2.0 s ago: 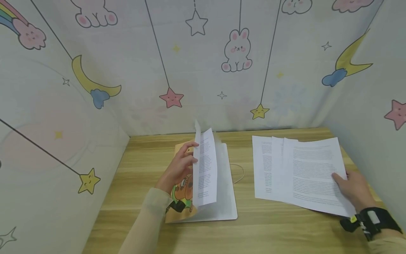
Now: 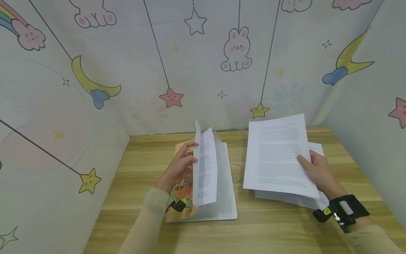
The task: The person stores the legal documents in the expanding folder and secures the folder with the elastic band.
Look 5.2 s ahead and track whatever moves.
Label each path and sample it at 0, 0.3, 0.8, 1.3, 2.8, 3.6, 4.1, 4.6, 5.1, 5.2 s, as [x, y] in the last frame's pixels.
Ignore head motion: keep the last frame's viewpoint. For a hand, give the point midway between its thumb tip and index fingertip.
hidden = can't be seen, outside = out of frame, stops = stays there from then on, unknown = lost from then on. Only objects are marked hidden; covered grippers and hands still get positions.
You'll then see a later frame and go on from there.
white printed documents: [279, 155] [271, 153] [259, 153] [253, 157] [246, 164] [244, 163] [240, 164] [236, 165] [235, 167] [234, 168]
right hand: [293, 152] [286, 149] [273, 148] [265, 150] [256, 154] [253, 154] [251, 154] [246, 156] stops

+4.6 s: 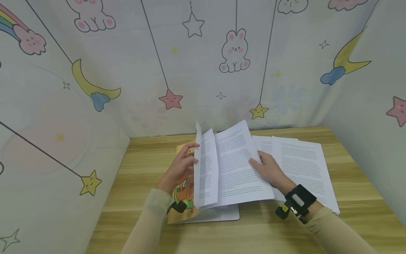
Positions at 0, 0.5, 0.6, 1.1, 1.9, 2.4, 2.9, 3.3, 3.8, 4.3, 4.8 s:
white printed documents: [235, 166] [234, 168] [233, 168] [231, 170] [227, 171] [225, 171] stops
right hand: [245, 156] [246, 156] [245, 156] [241, 162] [240, 164] [236, 166] [231, 163] [228, 164] [225, 164] [223, 164] [222, 162]

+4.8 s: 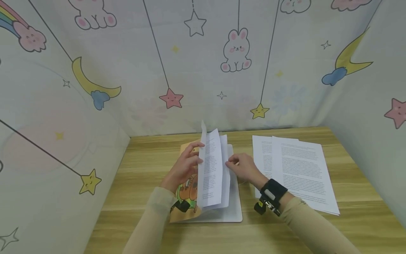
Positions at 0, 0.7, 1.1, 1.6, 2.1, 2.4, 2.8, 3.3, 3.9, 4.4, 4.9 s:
right hand: [223, 162] [224, 161] [223, 160] [222, 160] [221, 159] [222, 158] [230, 155] [260, 156] [301, 165] [313, 179] [312, 180]

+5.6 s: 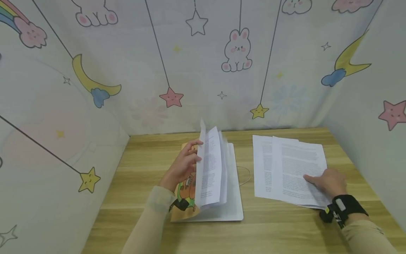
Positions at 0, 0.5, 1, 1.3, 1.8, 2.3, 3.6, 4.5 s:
white printed documents: [301, 171] [301, 172] [301, 172] [301, 173] [303, 172] [298, 174] [279, 163] [262, 165]
right hand: [310, 179] [310, 178] [311, 179] [313, 177] [316, 177] [317, 176] [297, 164] [279, 162]

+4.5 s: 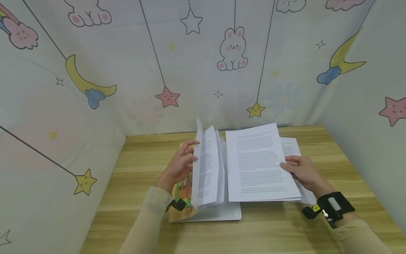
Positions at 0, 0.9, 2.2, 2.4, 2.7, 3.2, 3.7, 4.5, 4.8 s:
white printed documents: [259, 164] [258, 167] [243, 170] [242, 171] [239, 171] [236, 171] [234, 171] stops
right hand: [276, 160] [275, 162] [260, 163] [260, 162] [257, 164] [252, 164] [247, 165] [237, 165] [235, 165]

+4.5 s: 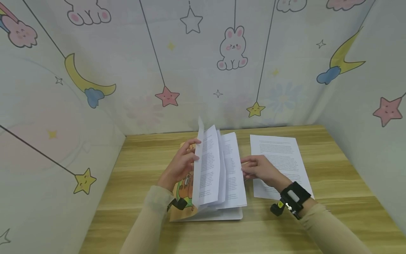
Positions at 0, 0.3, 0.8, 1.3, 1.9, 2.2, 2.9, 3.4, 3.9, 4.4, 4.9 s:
white printed documents: [278, 163] [278, 163] [278, 163] [278, 163] [278, 163] [278, 163] [278, 163] [278, 163] [278, 163] [278, 163] [282, 171]
right hand: [237, 165] [234, 164] [231, 165] [228, 165] [225, 166] [223, 166] [227, 166] [243, 162] [269, 161] [288, 166] [291, 175]

